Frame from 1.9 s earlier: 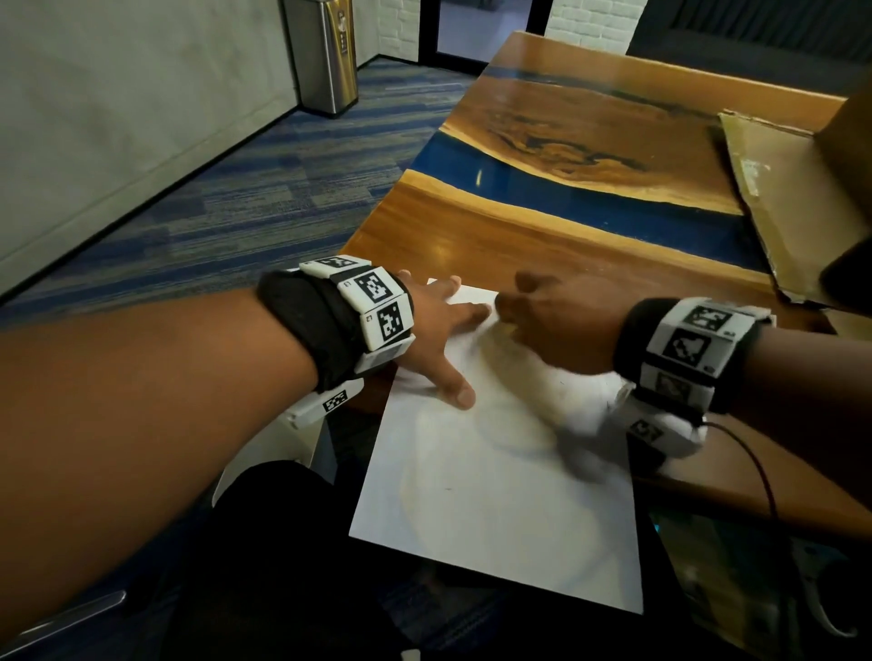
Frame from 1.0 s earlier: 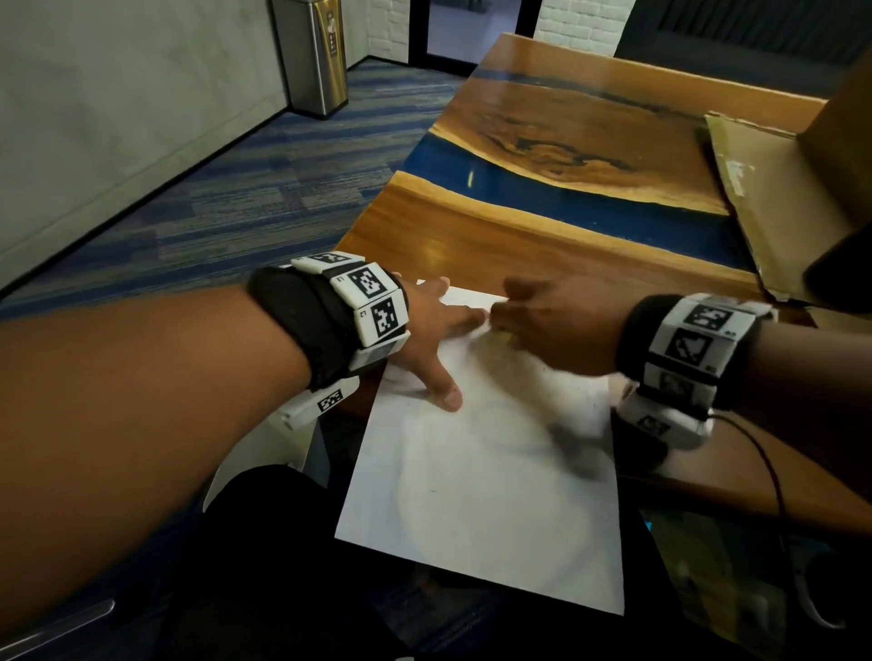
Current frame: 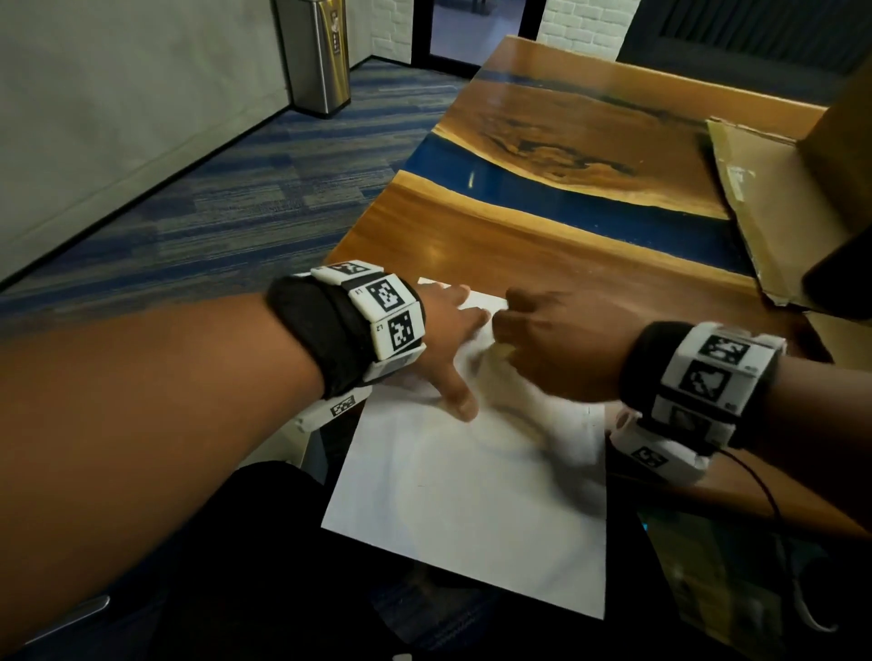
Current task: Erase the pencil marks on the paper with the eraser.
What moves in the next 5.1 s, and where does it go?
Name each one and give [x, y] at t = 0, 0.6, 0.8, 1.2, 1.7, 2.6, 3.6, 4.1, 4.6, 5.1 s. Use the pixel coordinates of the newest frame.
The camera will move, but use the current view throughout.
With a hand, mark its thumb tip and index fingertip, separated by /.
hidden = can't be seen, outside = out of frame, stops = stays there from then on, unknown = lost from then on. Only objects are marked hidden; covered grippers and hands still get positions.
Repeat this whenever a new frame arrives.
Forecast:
white sheet of paper: [484, 432] [482, 432] [483, 430] [476, 433] [474, 428] [471, 429] [452, 417] [452, 416] stops
small white eraser: [501, 350] hidden hidden hidden hidden hidden hidden hidden [543, 338] [516, 379]
left hand: [474, 420]/[478, 313] [467, 418]/[485, 318] [473, 421]/[486, 320] [466, 420]/[496, 319] [464, 416]/[498, 318] [453, 415]/[498, 331] [470, 417]/[490, 328] [470, 420]/[496, 322] [487, 421]/[492, 325] [494, 418]/[509, 319]
right hand: [507, 352]/[499, 341] [517, 346]/[503, 338] [513, 344]/[497, 337] [519, 350]/[507, 339] [517, 349]/[504, 340] [509, 374]/[489, 360] [506, 369]/[488, 350] [522, 346]/[510, 335] [536, 347]/[530, 334] [521, 388]/[511, 380]

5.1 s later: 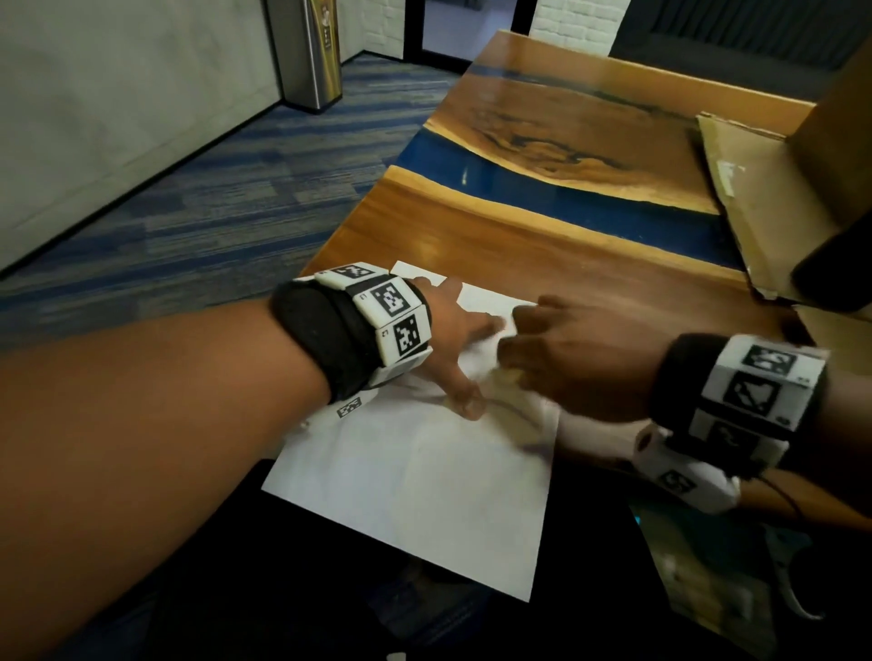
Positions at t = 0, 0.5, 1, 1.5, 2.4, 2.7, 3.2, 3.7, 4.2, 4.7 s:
small white eraser: [508, 375] [532, 342] [499, 400] [534, 347] [516, 390] [509, 405] [551, 351] [536, 390] [536, 395] [601, 330]
left hand: [486, 414]/[501, 315] [486, 416]/[510, 319] [479, 420]/[504, 329] [483, 420]/[517, 326] [499, 431]/[516, 329] [502, 431]/[522, 331] [500, 428]/[531, 325] [502, 426]/[533, 324] [497, 428]/[532, 327] [414, 324]/[401, 265]
right hand: [513, 383]/[503, 376] [529, 348]/[515, 334] [509, 402]/[487, 393] [535, 351]/[510, 327] [528, 411]/[508, 391] [524, 420]/[502, 404] [555, 364]/[538, 341] [549, 402]/[535, 381] [548, 402]/[531, 376] [579, 340]/[572, 322]

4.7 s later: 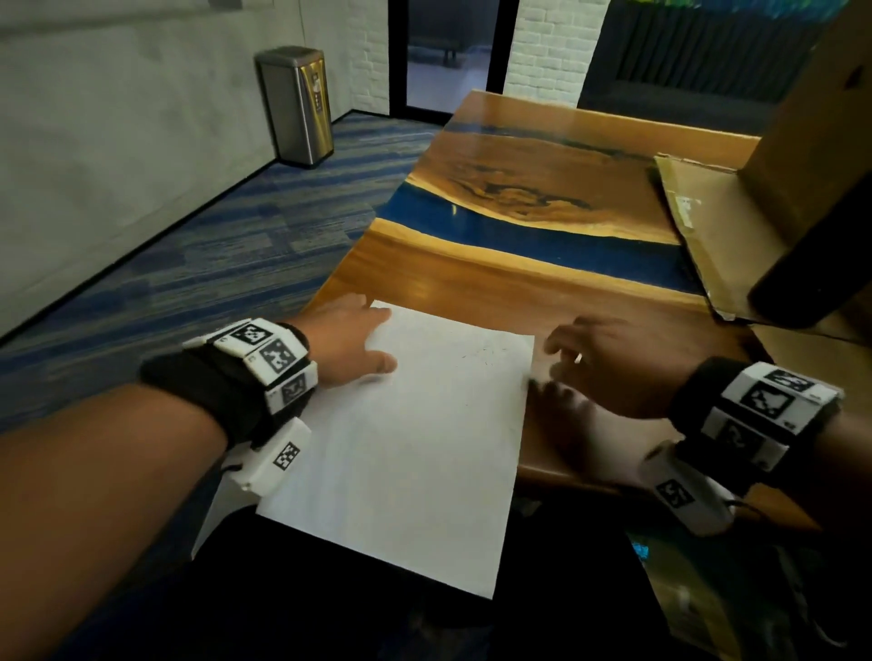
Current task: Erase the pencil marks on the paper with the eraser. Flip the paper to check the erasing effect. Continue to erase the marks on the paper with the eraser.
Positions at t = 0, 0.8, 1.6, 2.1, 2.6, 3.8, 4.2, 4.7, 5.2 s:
white sheet of paper: [413, 432] [399, 301] [450, 244] [429, 413] [438, 414] [458, 403] [458, 402] [455, 404] [451, 409]
small white eraser: [570, 357] hidden [587, 349] hidden hidden [425, 346] [428, 395] [460, 339] [513, 309]
left hand: [398, 362]/[385, 307] [336, 238]/[339, 245] [375, 254]/[378, 256] [365, 384]/[365, 335] [381, 399]/[370, 356] [418, 414]/[404, 334] [421, 416]/[404, 331] [417, 419]/[410, 335] [406, 423]/[406, 338]
right hand: [549, 367]/[543, 351] [510, 297]/[516, 278] [543, 254]/[527, 260] [501, 317]/[506, 324] [501, 267]/[495, 274] [431, 343]/[435, 339] [441, 395]/[431, 388] [470, 337]/[472, 335] [521, 306]/[528, 311]

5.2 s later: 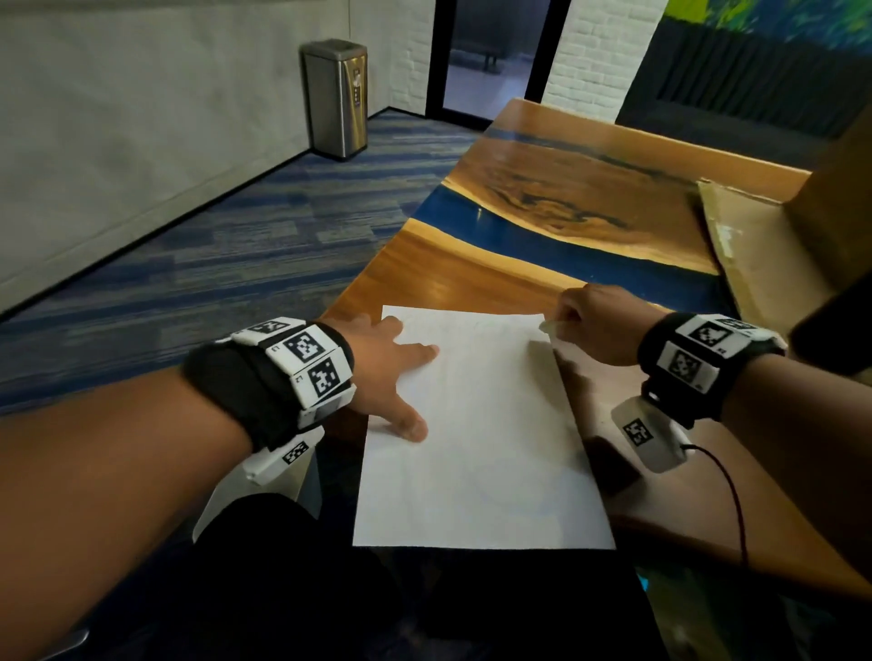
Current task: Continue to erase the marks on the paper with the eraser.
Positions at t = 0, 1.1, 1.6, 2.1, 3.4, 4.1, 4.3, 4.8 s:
white sheet of paper: [474, 423] [409, 439] [407, 438] [410, 441] [405, 449] [404, 449] [404, 465] [403, 459]
small white eraser: [549, 327] [533, 407] [518, 425] [546, 381] [512, 396] [530, 386] [536, 383] [486, 408]
left hand: [429, 433]/[434, 345] [502, 458]/[524, 378] [503, 459]/[522, 376] [497, 457]/[515, 365] [493, 454]/[504, 363] [487, 455]/[491, 356] [470, 447]/[476, 359] [472, 452]/[476, 355]
right hand: [554, 323]/[561, 329] [526, 405]/[512, 391] [522, 443]/[509, 421] [547, 375]/[538, 367] [507, 400]/[506, 382] [530, 383]/[527, 374] [533, 379]/[533, 372] [491, 410]/[491, 396]

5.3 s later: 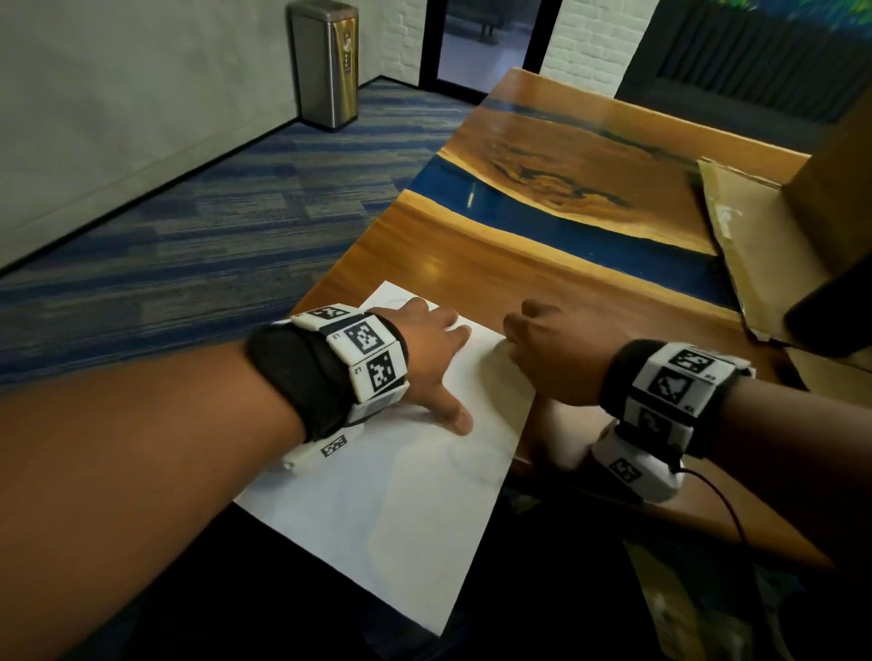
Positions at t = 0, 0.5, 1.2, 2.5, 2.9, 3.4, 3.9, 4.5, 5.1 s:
white sheet of paper: [401, 438] [401, 435] [402, 437] [397, 432] [385, 430] [378, 356] [390, 356] stops
small white eraser: [507, 349] [484, 359] [491, 330] [507, 371] [523, 335] [541, 311] [484, 335] [482, 323] [482, 342]
left hand: [467, 428]/[463, 331] [468, 427]/[460, 330] [468, 426]/[458, 335] [445, 441]/[436, 331] [453, 425]/[436, 335] [439, 407]/[451, 345] [435, 420]/[450, 318] [434, 421]/[446, 313] [434, 420]/[462, 321]
right hand: [506, 352]/[510, 340] [484, 359]/[487, 347] [493, 331]/[496, 319] [508, 360]/[483, 355] [525, 333]/[500, 333] [546, 322]/[539, 315] [475, 339]/[476, 328] [476, 328]/[475, 319] [480, 346]/[472, 335]

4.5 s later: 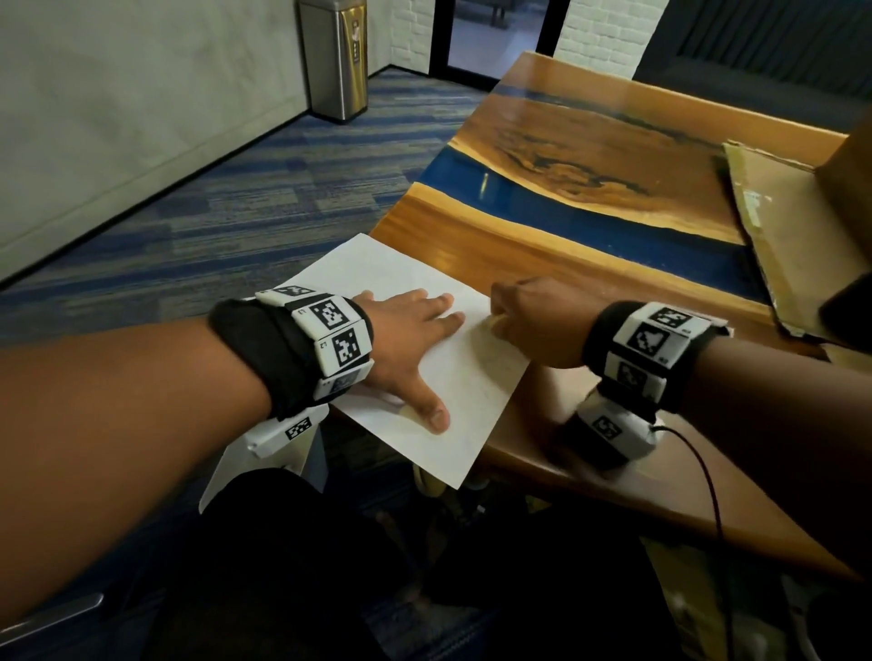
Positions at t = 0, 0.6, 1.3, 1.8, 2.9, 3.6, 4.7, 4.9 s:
small white eraser: [496, 322] [496, 342] [490, 357] [499, 359] [477, 410] [505, 364] [524, 337] [484, 384]
left hand: [447, 424]/[458, 311] [447, 424]/[476, 319] [447, 427]/[479, 324] [447, 427]/[480, 320] [461, 430]/[486, 323] [467, 432]/[491, 323] [467, 422]/[479, 324] [460, 423]/[483, 322]
right hand: [490, 327]/[489, 318] [495, 346]/[485, 334] [490, 362]/[479, 347] [501, 368]/[491, 356] [484, 425]/[471, 402] [509, 368]/[489, 355] [522, 335]/[523, 333] [483, 394]/[473, 375]

